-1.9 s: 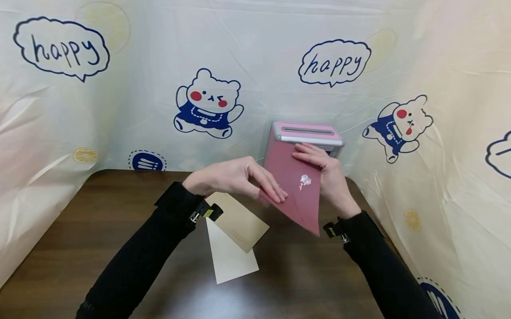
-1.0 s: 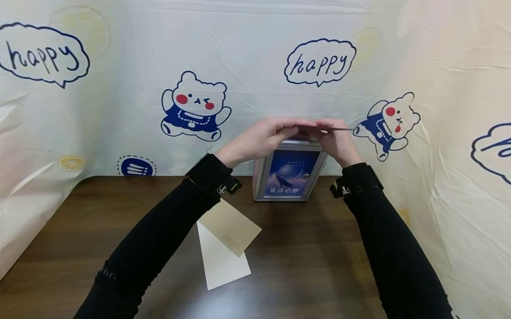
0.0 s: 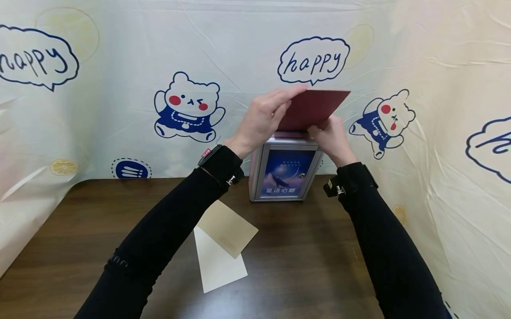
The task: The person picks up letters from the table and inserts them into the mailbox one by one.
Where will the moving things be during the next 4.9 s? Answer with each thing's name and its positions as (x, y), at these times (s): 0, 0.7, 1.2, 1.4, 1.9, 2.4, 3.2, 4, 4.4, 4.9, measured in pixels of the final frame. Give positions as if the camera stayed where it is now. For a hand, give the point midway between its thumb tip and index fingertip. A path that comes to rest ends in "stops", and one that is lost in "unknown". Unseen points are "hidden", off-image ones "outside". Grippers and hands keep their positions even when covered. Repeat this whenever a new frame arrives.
dark red envelope: (310, 109) (294, 128) hidden hidden hidden hidden hidden hidden hidden hidden
tan kraft envelope: (228, 229) (228, 229) (228, 229) (228, 229) (228, 229) (228, 229) (215, 225) (216, 212) (220, 200) (241, 186)
left hand: (298, 95) (287, 125) (277, 130) (267, 135) (216, 162) (189, 205) (190, 211) (197, 189) (205, 181) (230, 188)
right hand: (308, 117) (305, 123) (298, 130) (292, 138) (252, 181) (230, 218) (237, 234) (235, 222) (245, 208) (269, 179)

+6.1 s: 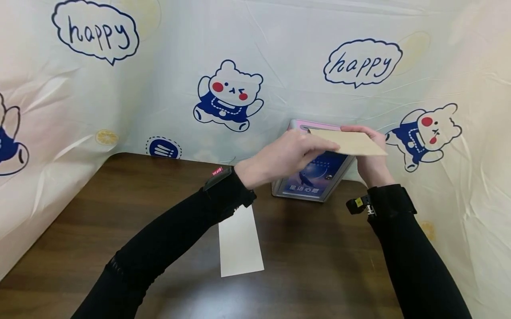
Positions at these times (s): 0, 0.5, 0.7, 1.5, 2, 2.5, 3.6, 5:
tan kraft envelope: (346, 143) (353, 113) (353, 111) hidden hidden hidden hidden hidden
white envelope: (240, 237) (240, 237) (240, 237) (240, 237) (240, 237) (240, 237) (237, 236) (245, 205)
left hand: (334, 151) (346, 100) (346, 96) (317, 122) (277, 143) (234, 187) (221, 205) (231, 169)
right hand: (345, 128) (350, 124) (350, 124) (357, 120) (320, 145) (265, 196) (247, 239) (253, 224)

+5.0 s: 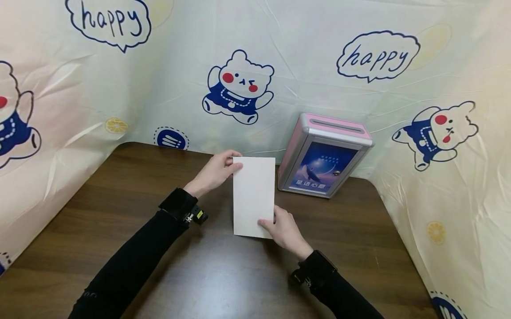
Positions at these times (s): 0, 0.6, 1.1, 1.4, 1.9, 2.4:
white envelope: (254, 197) (271, 178) (302, 182) (322, 172) (367, 149) hidden
left hand: (240, 162) (254, 170) (278, 191) (298, 186) (346, 162) unknown
right hand: (260, 217) (282, 196) (310, 168) (326, 155) (357, 128) unknown

